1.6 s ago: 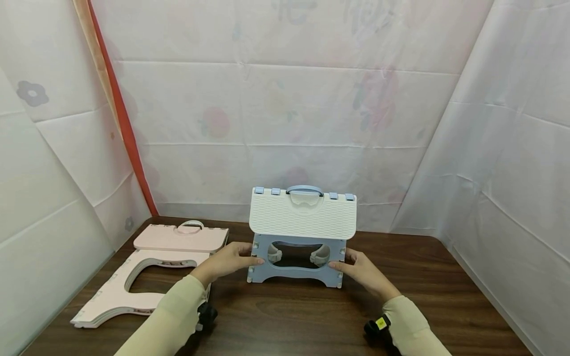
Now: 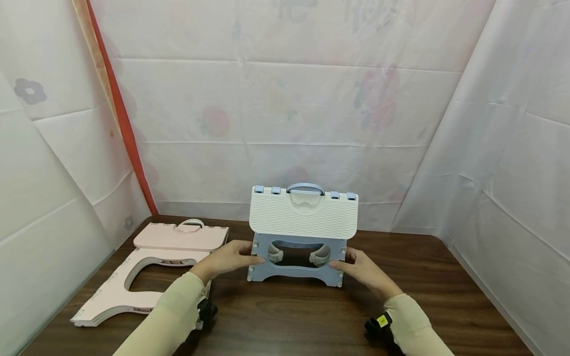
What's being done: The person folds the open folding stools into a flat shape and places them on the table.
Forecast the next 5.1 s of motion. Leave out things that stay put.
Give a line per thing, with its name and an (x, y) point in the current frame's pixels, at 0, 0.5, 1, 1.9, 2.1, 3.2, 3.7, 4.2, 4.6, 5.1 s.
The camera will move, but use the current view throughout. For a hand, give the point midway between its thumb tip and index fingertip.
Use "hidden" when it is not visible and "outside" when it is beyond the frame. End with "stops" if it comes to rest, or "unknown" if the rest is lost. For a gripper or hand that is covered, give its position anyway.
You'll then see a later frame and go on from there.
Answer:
left hand: (256, 254) (254, 255) (251, 253) (248, 240) stops
right hand: (324, 256) (326, 253) (328, 255) (336, 248) (336, 245) (335, 238) stops

